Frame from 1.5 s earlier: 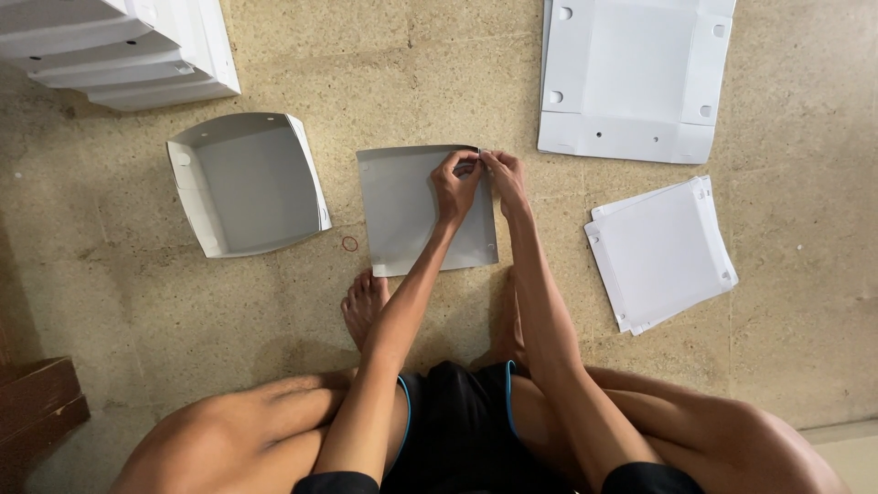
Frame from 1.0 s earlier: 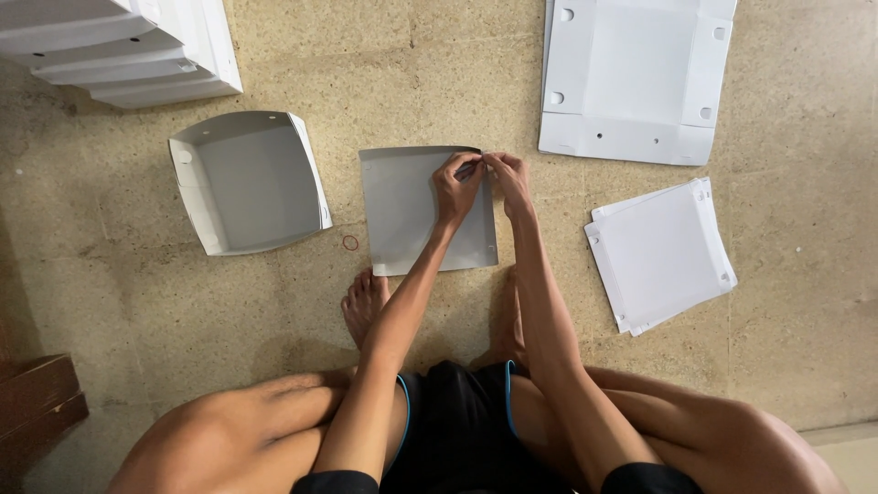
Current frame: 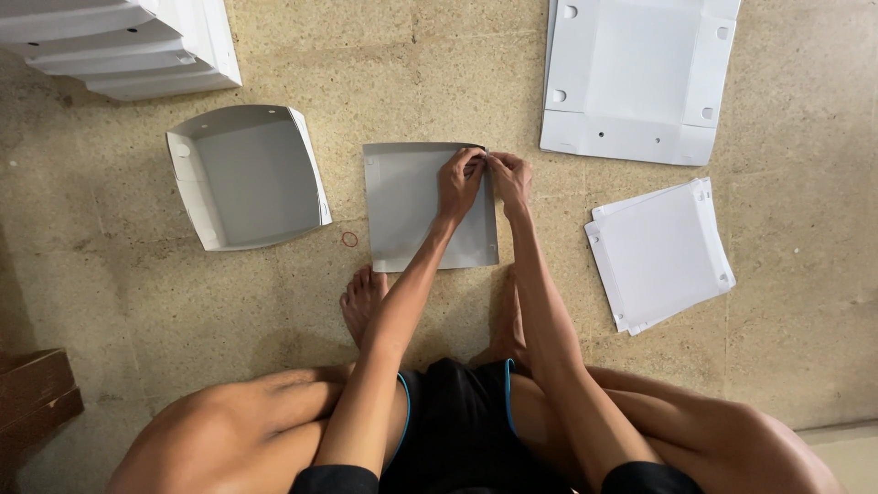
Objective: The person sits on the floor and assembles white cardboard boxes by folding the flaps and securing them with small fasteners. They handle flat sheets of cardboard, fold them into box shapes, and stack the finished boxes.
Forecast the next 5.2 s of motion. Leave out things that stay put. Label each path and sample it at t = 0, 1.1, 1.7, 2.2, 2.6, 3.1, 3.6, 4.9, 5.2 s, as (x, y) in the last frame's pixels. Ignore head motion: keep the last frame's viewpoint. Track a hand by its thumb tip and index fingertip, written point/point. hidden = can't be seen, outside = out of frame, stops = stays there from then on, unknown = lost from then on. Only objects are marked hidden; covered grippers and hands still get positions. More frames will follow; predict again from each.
left hand: (485, 160)/(487, 154) (472, 170)/(472, 164) (380, 161)/(372, 157) (379, 158)/(376, 158) (386, 161)/(387, 161) stops
right hand: (487, 156)/(486, 156) (486, 159)/(488, 161) (396, 158)/(379, 129) (388, 146)/(387, 140) (387, 164)/(390, 161) stops

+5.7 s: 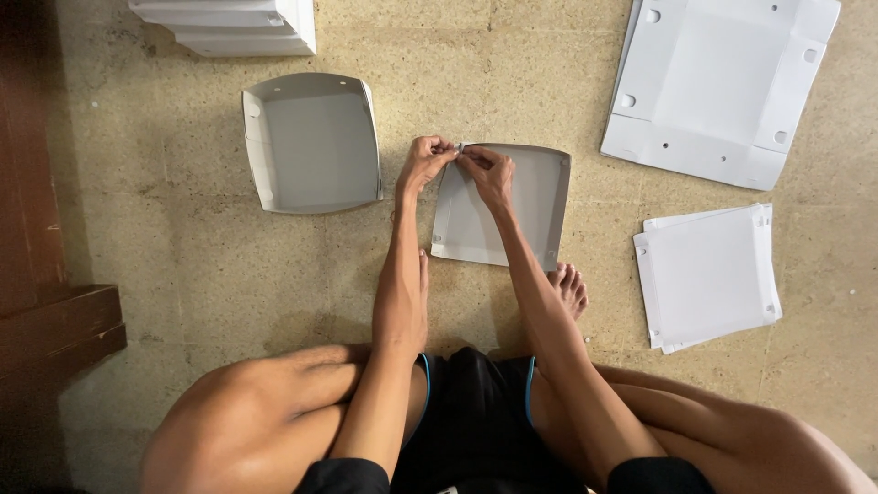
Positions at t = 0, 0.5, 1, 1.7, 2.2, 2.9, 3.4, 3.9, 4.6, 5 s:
shallow cardboard box lid with grey interior: (502, 206) (501, 205) (501, 203) (500, 201) (499, 202) (508, 146) (507, 156) (521, 158) (528, 155) (535, 153)
left hand: (463, 150)/(458, 151) (462, 148)/(456, 150) (460, 152)/(456, 148) (458, 144)/(454, 148) (452, 142)/(453, 139) (450, 165)/(440, 157) (442, 164)/(439, 156) (451, 179)/(450, 175) (455, 179)/(452, 170) (461, 172)/(448, 160)
right hand: (454, 156)/(462, 149) (455, 155)/(459, 149) (459, 147)/(459, 149) (463, 145)/(462, 146) (470, 146)/(468, 145) (461, 175)/(457, 165) (439, 211)/(449, 206) (449, 184)/(457, 187) (453, 186)/(464, 184) (466, 175)/(471, 174)

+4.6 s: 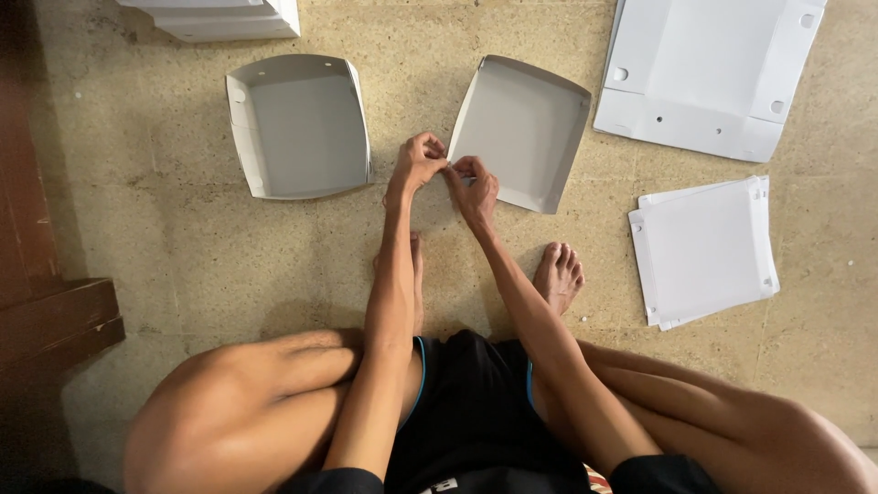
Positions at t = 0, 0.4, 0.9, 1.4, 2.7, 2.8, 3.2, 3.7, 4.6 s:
shallow cardboard box lid with grey interior: (519, 133) (525, 130) (531, 120) (532, 121) (533, 121) (533, 122) (531, 120) (528, 118) (503, 98)
left hand: (445, 160)/(442, 151) (450, 153)/(437, 141) (455, 149)/(441, 135) (457, 148)/(440, 134) (463, 152)/(447, 139) (465, 153)/(449, 139) (464, 150)/(450, 139) (463, 149)/(452, 140) (450, 144)/(442, 141)
right hand: (443, 167)/(454, 165) (456, 155)/(461, 155) (465, 148)/(468, 147) (464, 154)/(468, 147) (464, 155)/(471, 147) (464, 156)/(470, 147) (463, 158)/(470, 147) (460, 157)/(464, 145) (451, 155)/(448, 145)

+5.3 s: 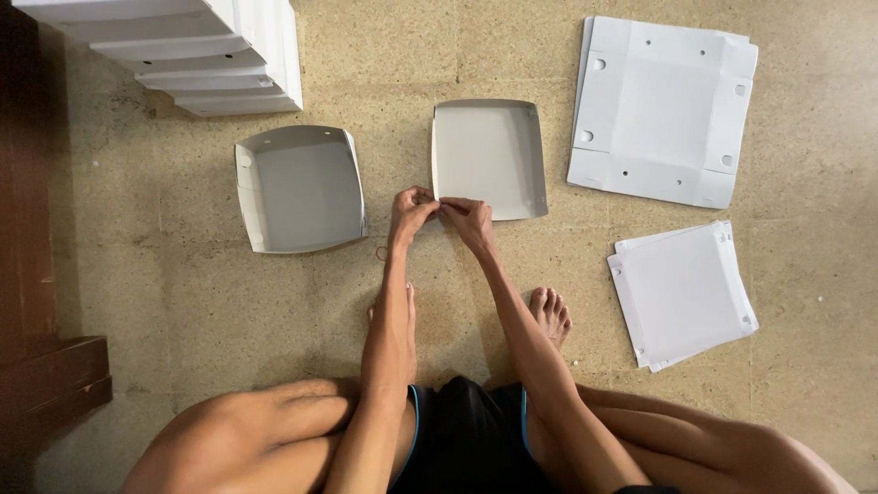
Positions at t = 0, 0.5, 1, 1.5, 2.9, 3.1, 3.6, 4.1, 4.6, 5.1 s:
shallow cardboard box lid with grey interior: (487, 159) (490, 160) (487, 162) (485, 174) (470, 171) stops
left hand: (440, 203)/(436, 197) (442, 201)/(436, 194) (442, 206)/(433, 196) (437, 204)/(424, 201) (524, 230)/(514, 219) (517, 222)/(514, 218) (520, 211)/(515, 208) (515, 206)/(514, 206) stops
right hand: (442, 210)/(437, 201) (445, 208)/(439, 199) (440, 210)/(436, 205) (434, 212)/(436, 207) (518, 203)/(521, 194) (518, 201)/(522, 192) (522, 209)/(529, 194) stops

